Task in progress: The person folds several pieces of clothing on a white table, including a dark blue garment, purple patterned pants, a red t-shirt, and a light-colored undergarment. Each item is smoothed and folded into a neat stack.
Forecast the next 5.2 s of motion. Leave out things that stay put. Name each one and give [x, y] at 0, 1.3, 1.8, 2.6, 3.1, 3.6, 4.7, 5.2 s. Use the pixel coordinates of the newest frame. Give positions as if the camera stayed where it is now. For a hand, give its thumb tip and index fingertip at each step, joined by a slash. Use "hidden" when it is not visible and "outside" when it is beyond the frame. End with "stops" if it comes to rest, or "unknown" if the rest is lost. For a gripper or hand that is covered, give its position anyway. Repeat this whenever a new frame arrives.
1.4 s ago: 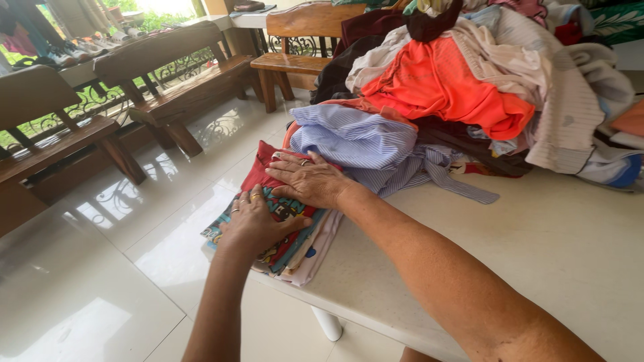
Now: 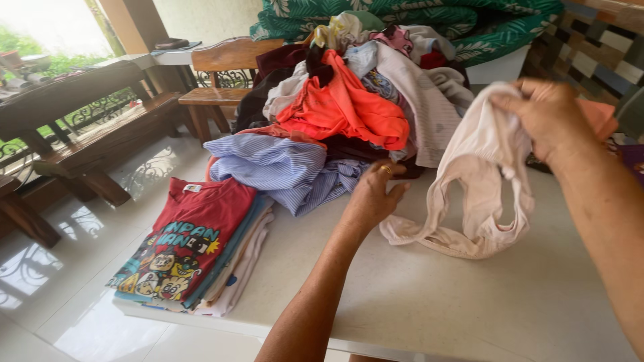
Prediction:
pale pink underwear: [483, 171] [477, 186] [529, 198] [487, 269] [478, 269] [499, 273] [504, 267] [476, 272]
left hand: [408, 184]/[401, 166] [371, 154]/[376, 146] [404, 194]/[413, 203] [402, 280]/[399, 279] [384, 290]/[391, 282] [475, 236]/[484, 220] [517, 287]/[502, 244] [474, 227]/[477, 231]
right hand: [494, 97]/[493, 93] [579, 143]/[574, 123] outside/[634, 104] [533, 261]/[522, 242] [588, 306]/[565, 293] [558, 276]/[564, 271] [594, 330]/[572, 300] [524, 240]/[506, 237]

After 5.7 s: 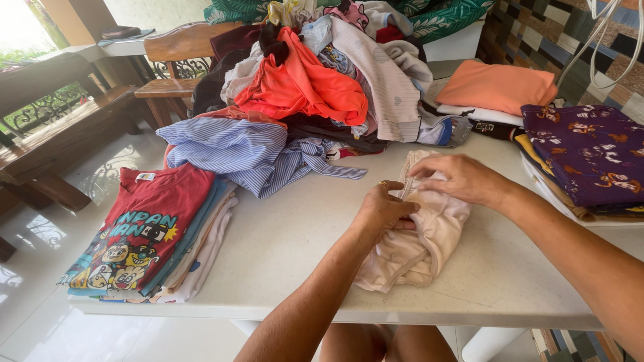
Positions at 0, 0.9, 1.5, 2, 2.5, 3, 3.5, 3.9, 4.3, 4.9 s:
pale pink underwear: [421, 229] [420, 216] [417, 222] [421, 211] [420, 207] [416, 206] [412, 205] [414, 201] [418, 196] [413, 204]
left hand: [419, 205]/[403, 187] [409, 227]/[413, 216] [387, 214]/[415, 212] [388, 175]/[408, 208] [405, 194]/[404, 207] [391, 195]/[391, 200] [388, 213]/[386, 184] [379, 212]/[381, 182] [399, 217]/[410, 207] [388, 209]/[405, 210]
right hand: [423, 189]/[415, 180] [435, 250]/[411, 229] [391, 296]/[386, 254] [401, 241]/[387, 239] [433, 190]/[437, 181] [443, 200]/[453, 164] [427, 212]/[418, 193] [400, 259]/[393, 218] [409, 249]/[393, 233] [420, 224]/[412, 197]

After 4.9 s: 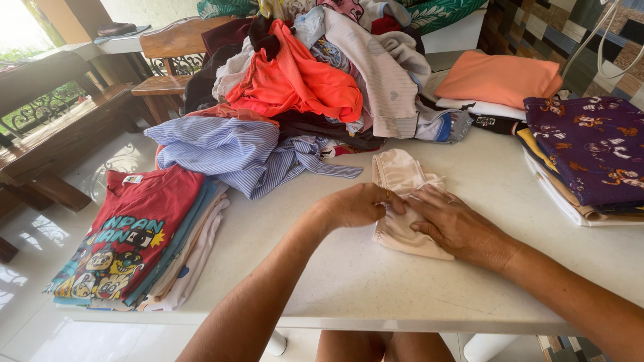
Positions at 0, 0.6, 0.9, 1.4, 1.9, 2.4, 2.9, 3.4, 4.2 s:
pale pink underwear: [408, 203] [405, 206] [407, 204] [411, 213] [417, 221] [415, 226] [414, 220] [413, 216] [625, 138]
left hand: [382, 209]/[400, 210] [394, 164]/[388, 150] [400, 157]/[405, 144] [397, 185]/[393, 173] [394, 228]/[395, 212] [391, 216]/[395, 210] [422, 276]/[407, 208] [397, 238]/[399, 222] [431, 178]/[425, 176]
right hand: [415, 225]/[407, 196] [410, 233]/[393, 207] [415, 237]/[395, 215] [432, 196]/[436, 173] [448, 211]/[441, 205] [467, 212]/[445, 206] [392, 248]/[408, 202] [397, 273]/[403, 207] outside

